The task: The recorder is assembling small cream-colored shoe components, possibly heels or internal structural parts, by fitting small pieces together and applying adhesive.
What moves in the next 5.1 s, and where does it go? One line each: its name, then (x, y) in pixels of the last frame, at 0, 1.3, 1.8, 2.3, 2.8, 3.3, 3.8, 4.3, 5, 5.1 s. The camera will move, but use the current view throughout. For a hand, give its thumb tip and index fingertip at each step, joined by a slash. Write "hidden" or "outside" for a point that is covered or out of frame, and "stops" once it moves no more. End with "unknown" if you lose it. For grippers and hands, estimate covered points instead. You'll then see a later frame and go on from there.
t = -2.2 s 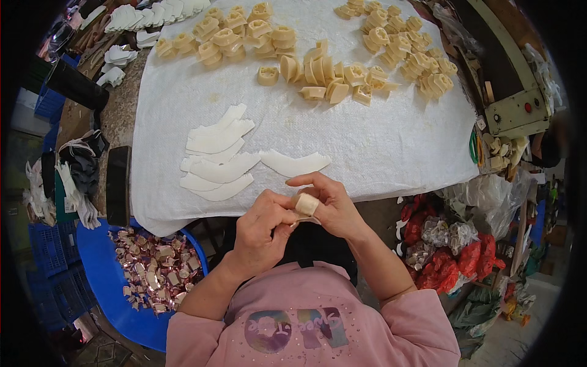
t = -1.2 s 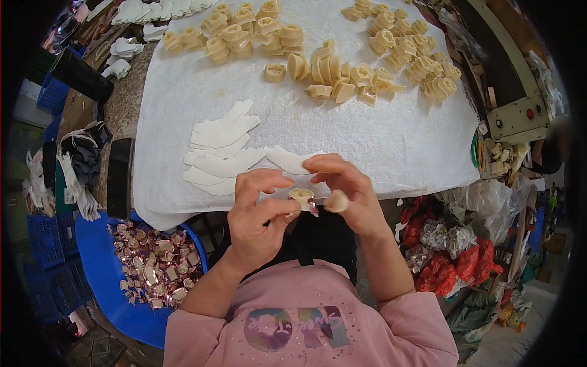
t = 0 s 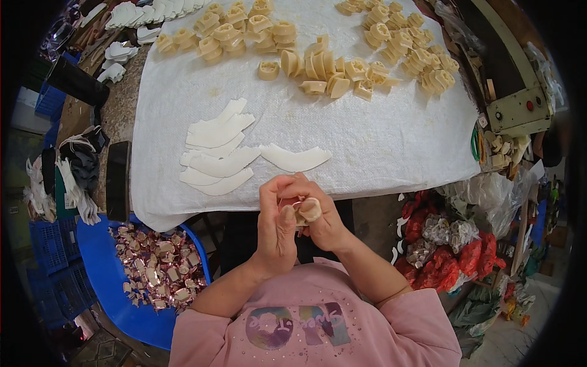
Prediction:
cream heel with metallic pink wrap: (301, 215) (301, 210) (300, 203) (294, 199) (199, 213) (154, 248) hidden hidden hidden hidden
cream plastic heel: (340, 87) (340, 87) (340, 87) (340, 87) (340, 87) (340, 87) (340, 87) (342, 123) (297, 198) (294, 208)
curved white strip with metallic pink face: (295, 161) (295, 161) (295, 161) (295, 161) (295, 161) (307, 139) (278, 163) (269, 172) (267, 187) (269, 190)
left hand: (287, 207)/(286, 173) (299, 220)/(299, 189) (312, 208)/(296, 187) (303, 197)/(284, 185) (211, 213)/(191, 203) (157, 244)/(145, 236) (270, 161)/(293, 153) (260, 171)/(278, 161) (259, 188)/(283, 172) (261, 193)/(285, 178)
right hand: (297, 206)/(279, 196) (309, 190)/(303, 193) (313, 182)/(297, 179) (304, 184)/(293, 175) (308, 170)/(307, 149) (311, 161)/(312, 147) (349, 116)/(342, 86) (336, 125)/(343, 107) (306, 197)/(308, 187) (304, 201)/(305, 195)

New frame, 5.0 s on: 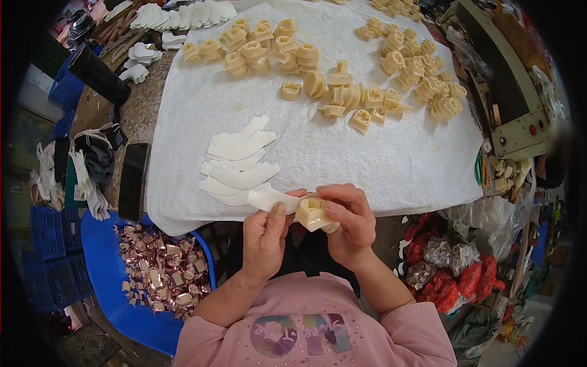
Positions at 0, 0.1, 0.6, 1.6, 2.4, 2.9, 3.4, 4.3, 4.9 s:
cream plastic heel: (315, 214) (312, 223) (306, 217) (305, 212) (285, 202) (312, 226) (312, 214) (314, 225) (326, 229)
curved white strip with metallic pink face: (285, 202) (288, 205) (284, 211) (296, 218) (291, 193) (323, 215) (315, 220) (303, 218) (315, 223)
left hand: (277, 203)/(299, 190) (279, 208)/(301, 195) (280, 214)/(296, 198) (294, 217)/(297, 200) (283, 216)/(284, 215) (303, 237)/(306, 234) (301, 225)/(304, 225) (301, 221)/(297, 214) (314, 225)/(306, 220)
right hand: (320, 213)/(325, 204) (318, 217)/(322, 212) (312, 214)/(317, 207) (313, 221)/(311, 212) (306, 233)/(307, 216) (345, 217)/(330, 211) (325, 221)/(315, 212) (317, 220)/(310, 205) (319, 226)/(319, 216)

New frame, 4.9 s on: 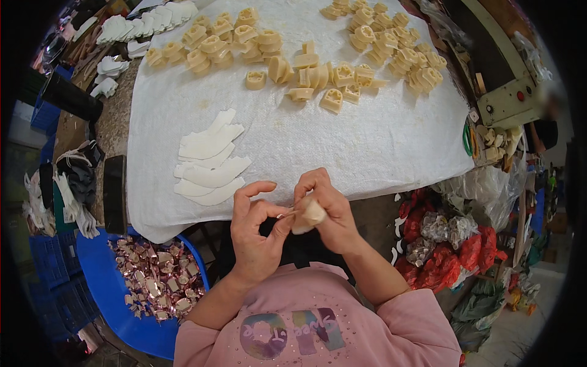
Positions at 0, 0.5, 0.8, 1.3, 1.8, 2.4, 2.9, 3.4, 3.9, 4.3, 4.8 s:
cream plastic heel: (303, 218) (290, 211) (283, 217) (289, 225) (279, 211) (288, 208) (286, 212) (289, 213) (285, 207) (203, 225) (146, 257)
curved white strip with metallic pink face: (293, 213) (277, 216) (275, 207) (275, 206) (275, 205) (283, 205) (283, 224) (291, 226) (286, 223) (203, 239) (147, 260)
left hand: (291, 215)/(283, 211) (271, 219)/(275, 178) (275, 213)/(282, 186) (275, 224)/(277, 184) (272, 207)/(272, 177) (297, 221)/(272, 177) (287, 218)/(285, 192) (303, 214)/(281, 202) (291, 205)/(271, 197) (211, 222)/(190, 214) (148, 260)/(132, 255)
right hand: (297, 216)/(296, 206) (293, 225)/(289, 187) (283, 225)/(281, 197) (281, 214)/(269, 211) (289, 210)/(269, 191) (287, 204)/(288, 191) (291, 198)/(293, 199) (297, 195)/(287, 191) (297, 188)/(280, 185) (275, 185)/(269, 172) (250, 174)/(236, 165)

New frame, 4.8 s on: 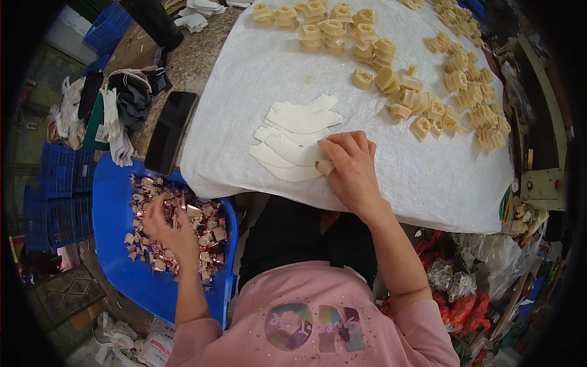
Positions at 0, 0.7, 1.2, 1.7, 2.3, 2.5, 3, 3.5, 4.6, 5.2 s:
curved white strip with metallic pink face: (298, 154) (329, 153) (357, 205) (369, 225) (335, 187) (323, 179) (314, 176) (337, 182) (345, 201) (363, 202)
cream plastic heel: (420, 128) (420, 128) (420, 128) (420, 128) (420, 128) (420, 128) (420, 128) (419, 150) (365, 211) (369, 195)
left hand: (179, 209)/(164, 199) (294, 181)/(295, 168) (356, 208)/(354, 216) (364, 223)/(359, 232) (323, 176)/(339, 186) (309, 170)/(328, 177) (304, 170)/(323, 176) (322, 175)/(342, 178) (343, 202)/(360, 190) (354, 204)/(352, 179)
right hand: (330, 164)/(322, 150) (354, 184)/(354, 171) (366, 219)/(375, 205) (424, 219)/(426, 211) (415, 208)/(417, 189) (425, 191)/(430, 171) (416, 157)/(421, 130) (418, 157)/(424, 141) (368, 213)/(377, 209) (373, 212)/(373, 202)

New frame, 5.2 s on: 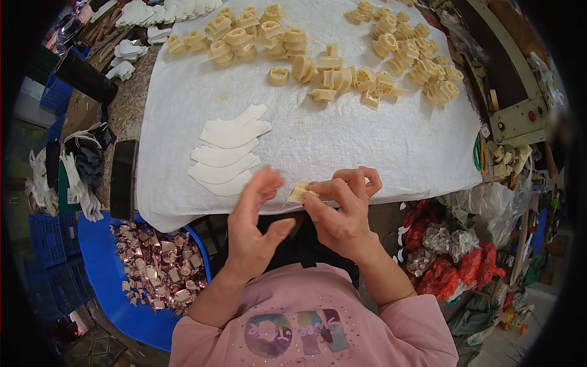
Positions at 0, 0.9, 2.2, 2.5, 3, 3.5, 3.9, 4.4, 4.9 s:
curved white strip with metallic pink face: (293, 201) (285, 213) (287, 228) (289, 189) (312, 211) (294, 220) (299, 230) (295, 209) (305, 213)
cream plastic heel: (300, 193) (293, 206) (286, 215) (275, 208) (304, 217) (294, 214) (300, 226) (305, 217) (311, 219)
left hand: (281, 206)/(280, 181) (283, 217)/(286, 199) (295, 225)/(288, 222) (272, 216)/(271, 218) (296, 229)/(299, 225) (291, 223)/(286, 223) (302, 229)/(293, 234) (300, 211)/(293, 208) (304, 210)/(295, 207)
right hand: (314, 207)/(307, 198) (307, 216)/(300, 212) (301, 224)/(296, 212) (310, 224)/(315, 203) (331, 213)/(315, 208) (318, 205)/(308, 199) (306, 222)/(299, 201) (305, 210)/(302, 200) (308, 212)/(313, 206)

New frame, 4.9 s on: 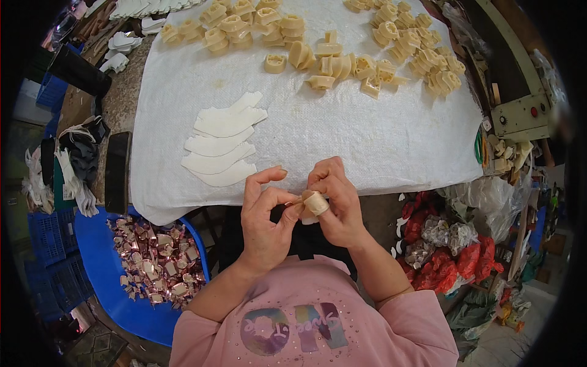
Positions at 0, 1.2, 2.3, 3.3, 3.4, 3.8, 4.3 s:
curved white strip with metallic pink face: (302, 204) (318, 240) (306, 200) (294, 205) (297, 204) (274, 194) (278, 192)
cream plastic heel: (308, 210) (319, 224) (312, 211) (296, 212) (299, 211) (284, 203) (287, 197)
left hand: (301, 201)/(292, 198) (306, 219)/(306, 170) (314, 220)/(308, 174) (308, 249)/(284, 171) (309, 238)/(286, 172) (252, 204)/(300, 189) (260, 199)/(297, 180)
right hand: (306, 203)/(311, 197) (305, 200)/(297, 205) (325, 191)/(300, 187) (296, 214)/(303, 200) (299, 210)/(301, 199) (290, 212)/(292, 176) (288, 203)/(281, 174)

